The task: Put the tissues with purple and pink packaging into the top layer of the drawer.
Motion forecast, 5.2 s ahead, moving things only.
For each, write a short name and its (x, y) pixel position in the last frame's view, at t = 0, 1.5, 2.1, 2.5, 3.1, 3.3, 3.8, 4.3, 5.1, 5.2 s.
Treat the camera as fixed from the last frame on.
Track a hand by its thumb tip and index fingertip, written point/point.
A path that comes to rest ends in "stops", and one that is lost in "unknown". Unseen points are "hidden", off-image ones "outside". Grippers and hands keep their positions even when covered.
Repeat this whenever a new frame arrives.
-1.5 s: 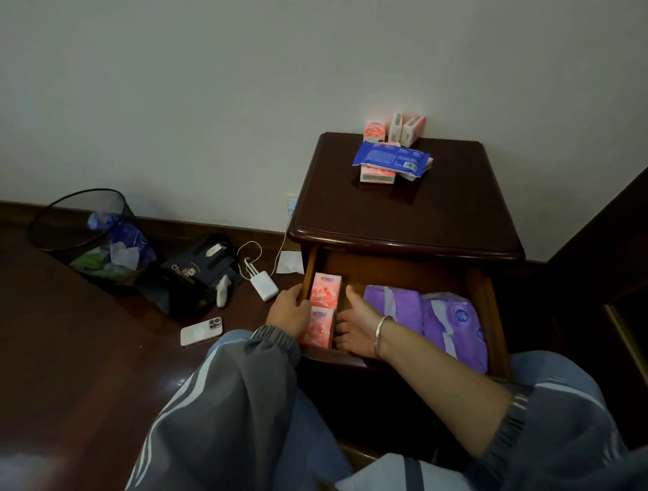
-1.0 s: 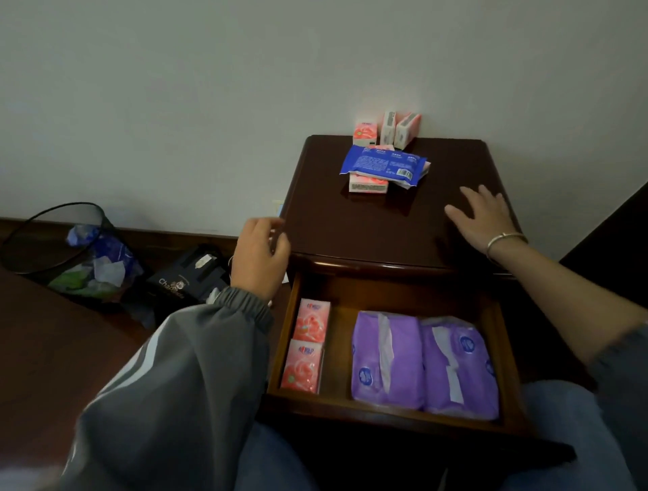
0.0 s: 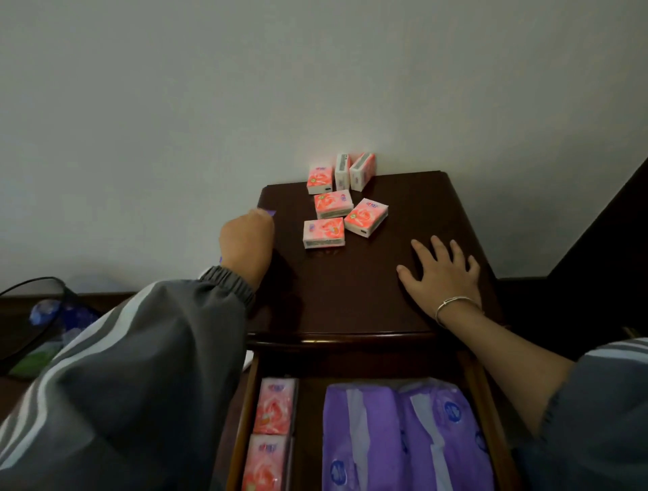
blue wet wipes pack: (267, 215) (240, 280) stops
pair of pink tissue packs: (328, 219) (286, 190) (268, 225) (264, 225) (265, 225) (265, 225) (278, 217) (193, 381) (216, 423) (217, 424)
pink tissue pack: (320, 179) (320, 179) (313, 178) (311, 211) (380, 188) (378, 211) (367, 236) (335, 413) (314, 424) (305, 433)
pink tissue pack: (367, 217) (367, 217) (367, 217) (367, 217) (367, 217) (358, 219) (349, 242) (306, 450) (298, 451) (290, 457)
left hand: (254, 222)/(253, 217) (299, 203)/(273, 196) (278, 228)/(254, 229) (275, 227)/(250, 229) (276, 229)/(251, 229) (276, 229)/(251, 230) (292, 230)/(266, 210) (221, 384)/(201, 376) (244, 413)/(222, 431) (246, 414)/(221, 432)
right hand: (400, 264)/(416, 239) (401, 267)/(417, 244) (309, 190)/(307, 174) (308, 217)/(307, 216) (356, 188)/(373, 170) (353, 223)/(384, 202) (347, 252)/(368, 224) (308, 449)/(323, 409) (292, 446)/(320, 402) (278, 448)/(315, 408)

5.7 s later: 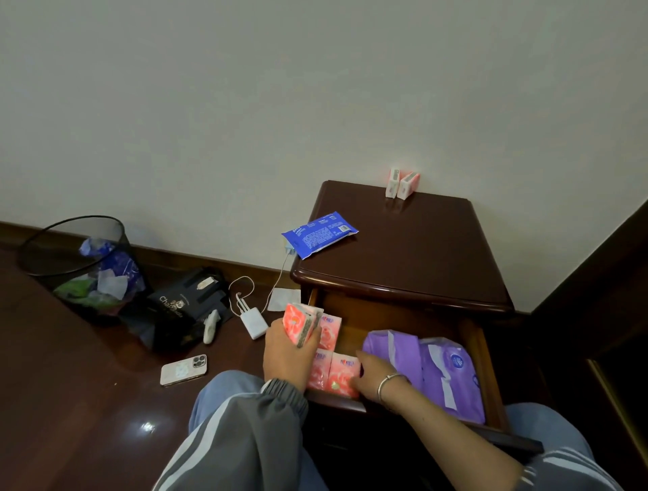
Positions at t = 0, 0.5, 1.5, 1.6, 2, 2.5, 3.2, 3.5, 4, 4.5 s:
blue wet wipes pack: (320, 234) (320, 234) (320, 234) (320, 234) (320, 234) (320, 234) (320, 234) (328, 229) (328, 221) (328, 222)
pair of pink tissue packs: (302, 323) (316, 325) (350, 335) stops
pair of pink tissue packs: (402, 183) (402, 183) (402, 183) (402, 183) (402, 183) (402, 183) (402, 183) (402, 183) (403, 184) (397, 199)
left hand: (318, 324)/(297, 326) (337, 330)/(317, 325) (318, 332)/(310, 304) (318, 332)/(309, 304) (317, 333)/(310, 305) (319, 331)/(311, 304) (317, 295)/(306, 278) (327, 241)/(316, 226) (340, 220)/(325, 206) (339, 221)/(321, 207)
right hand: (353, 375)/(349, 358) (346, 323)/(339, 325) (357, 330)/(357, 336) (358, 329)/(359, 335) (356, 326)/(358, 333) (379, 360)/(383, 327) (417, 322)/(410, 300) (432, 270)/(430, 252) (398, 186)/(417, 179) (393, 187)/(405, 185)

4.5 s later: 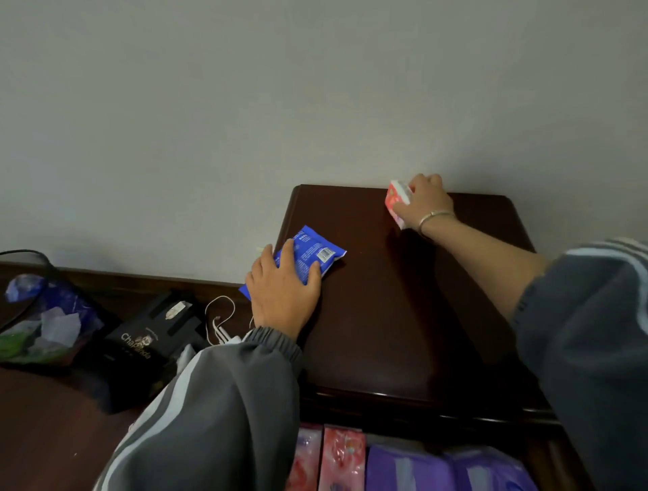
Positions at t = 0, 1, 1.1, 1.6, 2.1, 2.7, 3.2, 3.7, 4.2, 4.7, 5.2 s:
blue wet wipes pack: (299, 259) (273, 435) (277, 464) (254, 476) (262, 478) (264, 486) outside outside (445, 444) (472, 440) (483, 457)
pair of pink tissue packs: (400, 202) outside outside (384, 467) (384, 461) (397, 450) (461, 478) outside outside outside outside
left hand: (313, 263)/(285, 240) (287, 428)/(267, 418) (291, 455)/(282, 449) (252, 467)/(236, 450) (258, 468)/(238, 451) (263, 471)/(240, 457) (290, 479)/(290, 455) outside/(442, 471) (441, 450)/(439, 442) (484, 468)/(489, 471) outside
right hand: (393, 195)/(411, 188) outside outside (377, 468)/(378, 461) (381, 458)/(385, 471) (401, 453)/(397, 451) (468, 481)/(456, 474) outside outside outside outside

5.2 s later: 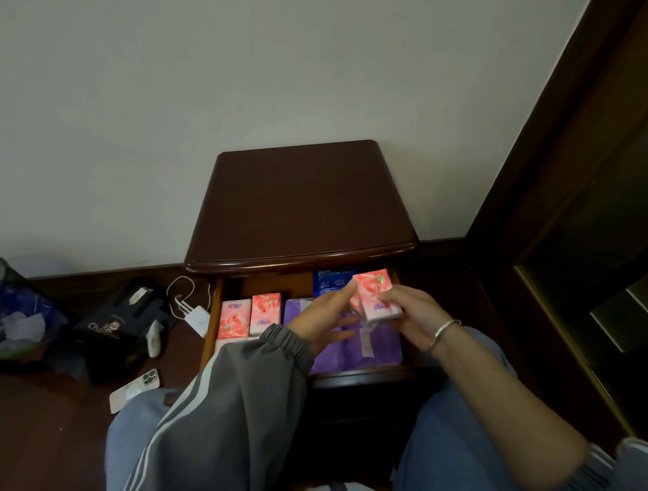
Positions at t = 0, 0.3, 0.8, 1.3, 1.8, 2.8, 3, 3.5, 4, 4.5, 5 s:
pair of pink tissue packs: (375, 296) (345, 317) (380, 301) (346, 313) (297, 312) (300, 290) (300, 287) (295, 284) (265, 287) (261, 288) (250, 288)
left hand: (354, 280)/(361, 297) (338, 303)/(339, 305) (353, 303)/(347, 284) (335, 286)/(339, 296) (287, 298)/(290, 311) (288, 345)/(278, 312) (288, 349)/(280, 313) (290, 362)/(296, 330) (291, 366)/(297, 329) (243, 324)/(248, 300) (248, 332)/(239, 304)
right hand: (376, 296)/(369, 291) (343, 322)/(343, 309) (380, 305)/(384, 292) (346, 313)/(347, 300) (323, 296)/(315, 308) (319, 290)/(316, 289) (318, 283)/(316, 284) (309, 277)/(309, 278) (278, 279)/(277, 284) (275, 293)/(280, 289) (266, 287)/(267, 291)

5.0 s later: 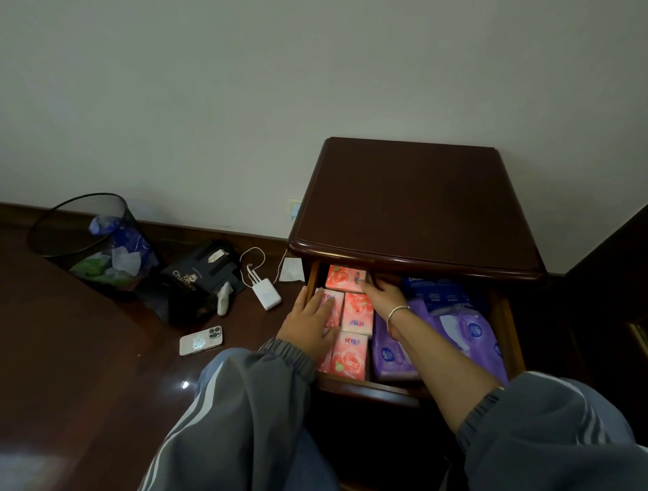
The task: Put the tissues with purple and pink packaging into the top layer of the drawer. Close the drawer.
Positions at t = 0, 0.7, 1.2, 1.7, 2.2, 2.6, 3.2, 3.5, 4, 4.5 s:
dark wooden drawer: (405, 333) (405, 333) (405, 333) (408, 336) (404, 279) stops
dark wooden drawer: hidden hidden hidden (397, 365) (397, 365) (397, 365) (394, 362) (394, 362) (396, 347) (390, 310)
left hand: (338, 322)/(330, 291) (336, 319)/(327, 289) (343, 320)/(334, 284) (316, 388)/(305, 288) (331, 275)/(318, 229) (327, 299)/(303, 261) (325, 373)/(340, 423) (321, 377)/(342, 412) (316, 362)/(343, 388) (321, 301)/(344, 310)
right hand: (359, 280)/(357, 284) (366, 281)/(350, 290) (403, 298)/(393, 292) (498, 427)/(532, 320) (476, 296)/(510, 257) (480, 310)/(509, 275) (467, 413)/(441, 449) (475, 405)/(431, 427) (483, 383)/(434, 399) (484, 319)/(436, 326)

